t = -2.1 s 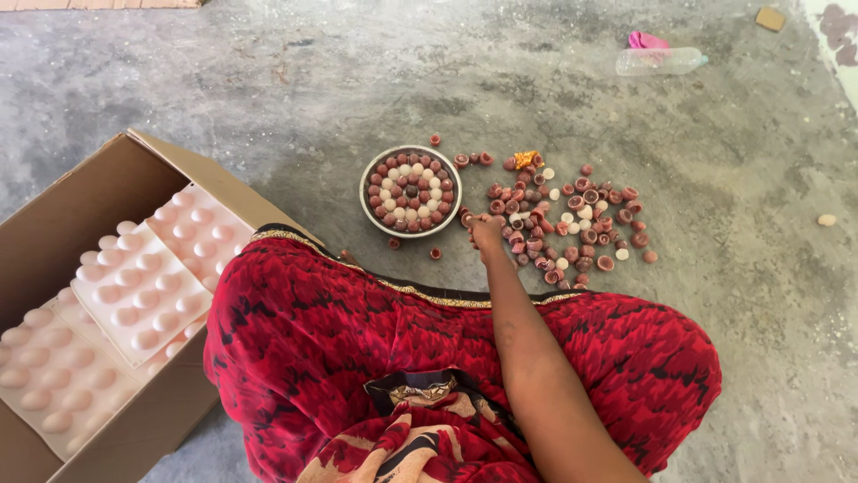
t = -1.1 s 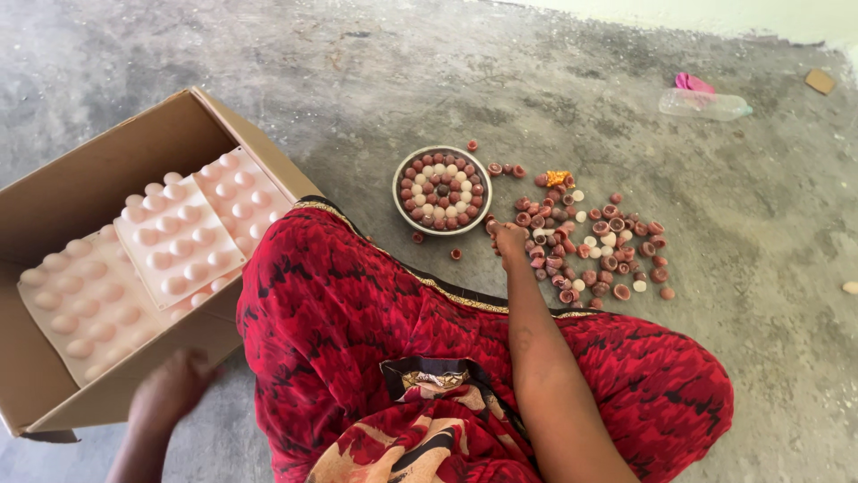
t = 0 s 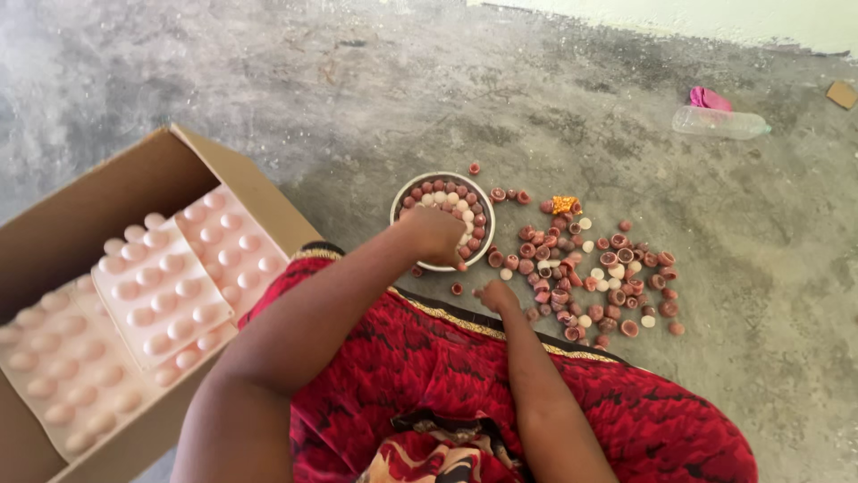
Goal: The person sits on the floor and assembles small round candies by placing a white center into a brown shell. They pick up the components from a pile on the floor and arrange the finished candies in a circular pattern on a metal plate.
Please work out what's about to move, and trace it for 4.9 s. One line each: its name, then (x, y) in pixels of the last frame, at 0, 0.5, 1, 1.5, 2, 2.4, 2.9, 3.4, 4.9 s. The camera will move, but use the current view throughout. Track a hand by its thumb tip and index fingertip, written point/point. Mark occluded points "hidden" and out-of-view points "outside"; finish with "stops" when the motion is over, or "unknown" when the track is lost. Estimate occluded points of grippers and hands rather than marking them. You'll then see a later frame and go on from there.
left hand: (459, 272)/(456, 235) (461, 268)/(463, 236) (461, 266)/(458, 234) (457, 264)/(458, 231) (469, 261)/(466, 231) (484, 256)/(480, 228) (485, 261)/(472, 239) (488, 258)/(482, 234) (488, 256)/(482, 231)
right hand: (467, 293)/(474, 293) (470, 299)/(470, 298) (426, 284)/(418, 270) (417, 257)/(432, 244) (505, 299)/(501, 287) (523, 279)/(532, 267) (557, 290)/(555, 289) (474, 323)/(473, 317) (523, 318)/(524, 314)

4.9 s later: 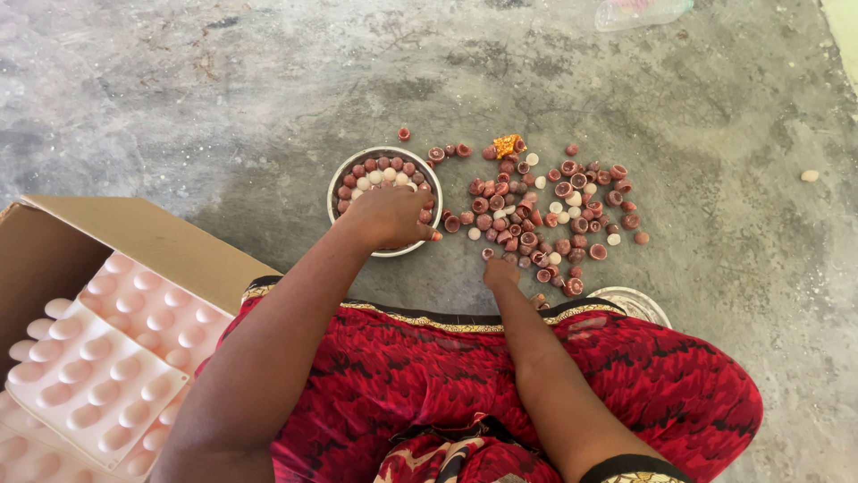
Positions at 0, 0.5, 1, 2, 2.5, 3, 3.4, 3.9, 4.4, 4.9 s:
left hand: (435, 239)/(422, 210) (435, 242)/(420, 220) (439, 244)/(423, 216) (374, 213)/(371, 205) (382, 220)/(375, 204) (388, 222)/(385, 200) (384, 226)/(385, 199) (387, 226)/(386, 206) (434, 231)/(424, 210) (470, 232)/(472, 204)
right hand: (490, 268)/(491, 263) (476, 272)/(475, 262) (475, 265)/(485, 236) (455, 247)/(465, 234) (467, 214)/(451, 218) (469, 259)/(476, 249) (473, 258)/(470, 240) (479, 254)/(483, 238) (494, 259)/(500, 248) (572, 264)/(573, 263)

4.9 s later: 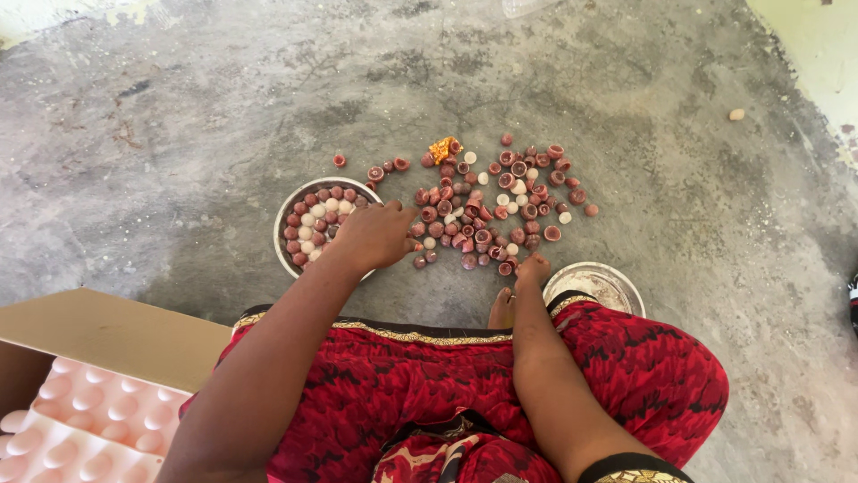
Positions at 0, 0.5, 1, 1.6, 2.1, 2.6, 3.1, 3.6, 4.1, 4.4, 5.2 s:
dusty steel plate: (594, 293) (594, 293) (594, 293) (594, 293) (594, 293) (653, 328) (653, 177) (399, 211) (351, 254) (348, 242) (337, 239)
left hand: (414, 247)/(411, 218) (404, 262)/(400, 222) (365, 242)/(361, 218) (343, 290)/(331, 277) (425, 308)/(423, 296) (417, 311)/(413, 301) (411, 277)/(406, 273) (269, 223)/(261, 207) (300, 276)/(281, 256) (297, 271)/(286, 255) (291, 270)/(266, 250)
right hand: (532, 248)/(534, 247) (521, 257)/(543, 258) (569, 103)/(581, 98) (703, 283)/(711, 281) (629, 358)/(617, 353) (654, 357)/(640, 345) (708, 237)/(696, 245) (444, 208)/(446, 205) (382, 238)/(383, 241) (387, 229)/(390, 234) (426, 229)/(428, 230)

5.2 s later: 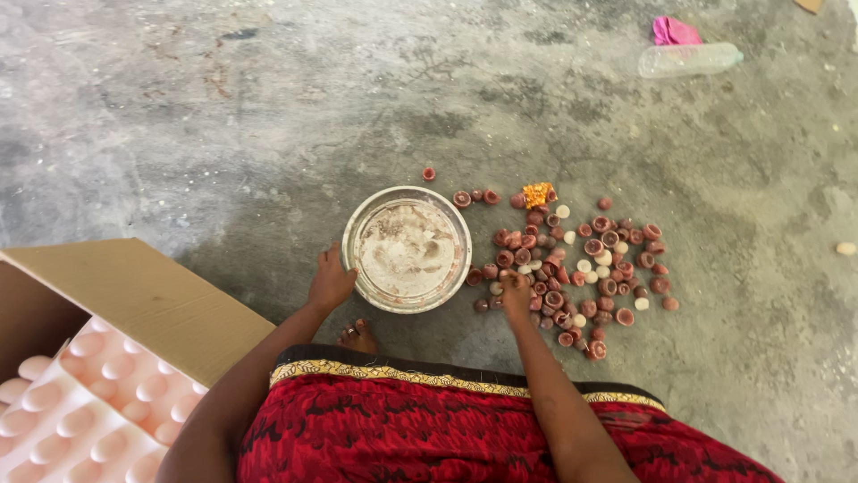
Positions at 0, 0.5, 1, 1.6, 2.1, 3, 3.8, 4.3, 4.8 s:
left hand: (355, 272)/(333, 242) (373, 278)/(378, 251) (372, 278)/(376, 253) (372, 276)/(378, 255) stops
right hand: (503, 268)/(502, 268) (521, 263)/(526, 260) (533, 275)/(544, 266) (485, 292)/(495, 276) (473, 308)/(487, 287) (475, 299)/(484, 290) (424, 297)/(429, 284) (425, 296)/(426, 284) (445, 292)/(441, 267)

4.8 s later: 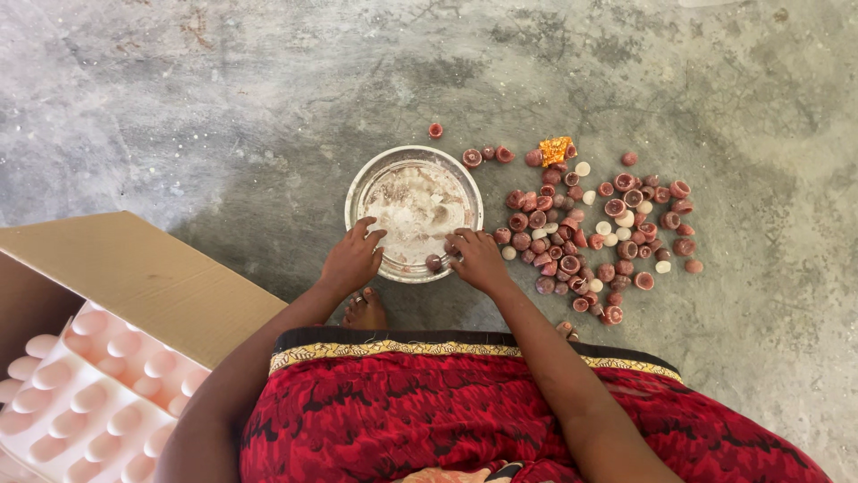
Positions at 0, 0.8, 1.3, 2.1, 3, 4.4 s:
right hand: (452, 265)/(448, 239) (449, 256)/(448, 245) (549, 236)/(554, 228) (527, 250)/(539, 237) (455, 253)/(449, 238) (467, 235)/(452, 219)

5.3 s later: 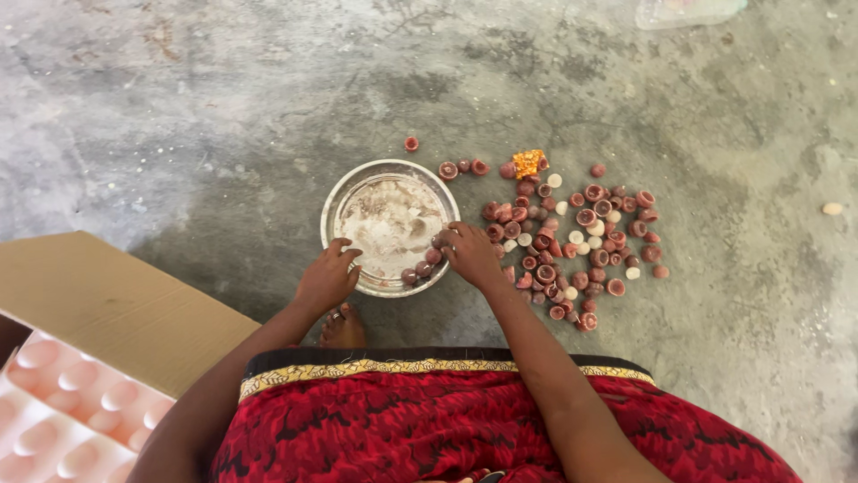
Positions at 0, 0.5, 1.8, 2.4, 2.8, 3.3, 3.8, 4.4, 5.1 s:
handful of brown candies: hidden hidden hidden (570, 283) (542, 257) (530, 251) (537, 248) (554, 243) (477, 224)
left hand: (358, 269)/(358, 253) (356, 267)/(358, 252) (504, 297)/(510, 279) (492, 292)/(495, 276) (492, 292)/(493, 278) (489, 293)/(489, 279) (485, 295)/(486, 281) (477, 288)/(476, 274) (401, 235)/(400, 223)
right hand: (445, 250)/(442, 234) (570, 228)/(580, 223) (558, 270)/(561, 271) (581, 254)/(581, 261) (540, 249)/(543, 241) (534, 247)/(532, 241) (535, 236)/(546, 233) (564, 233)/(554, 228) (471, 234)/(473, 214)

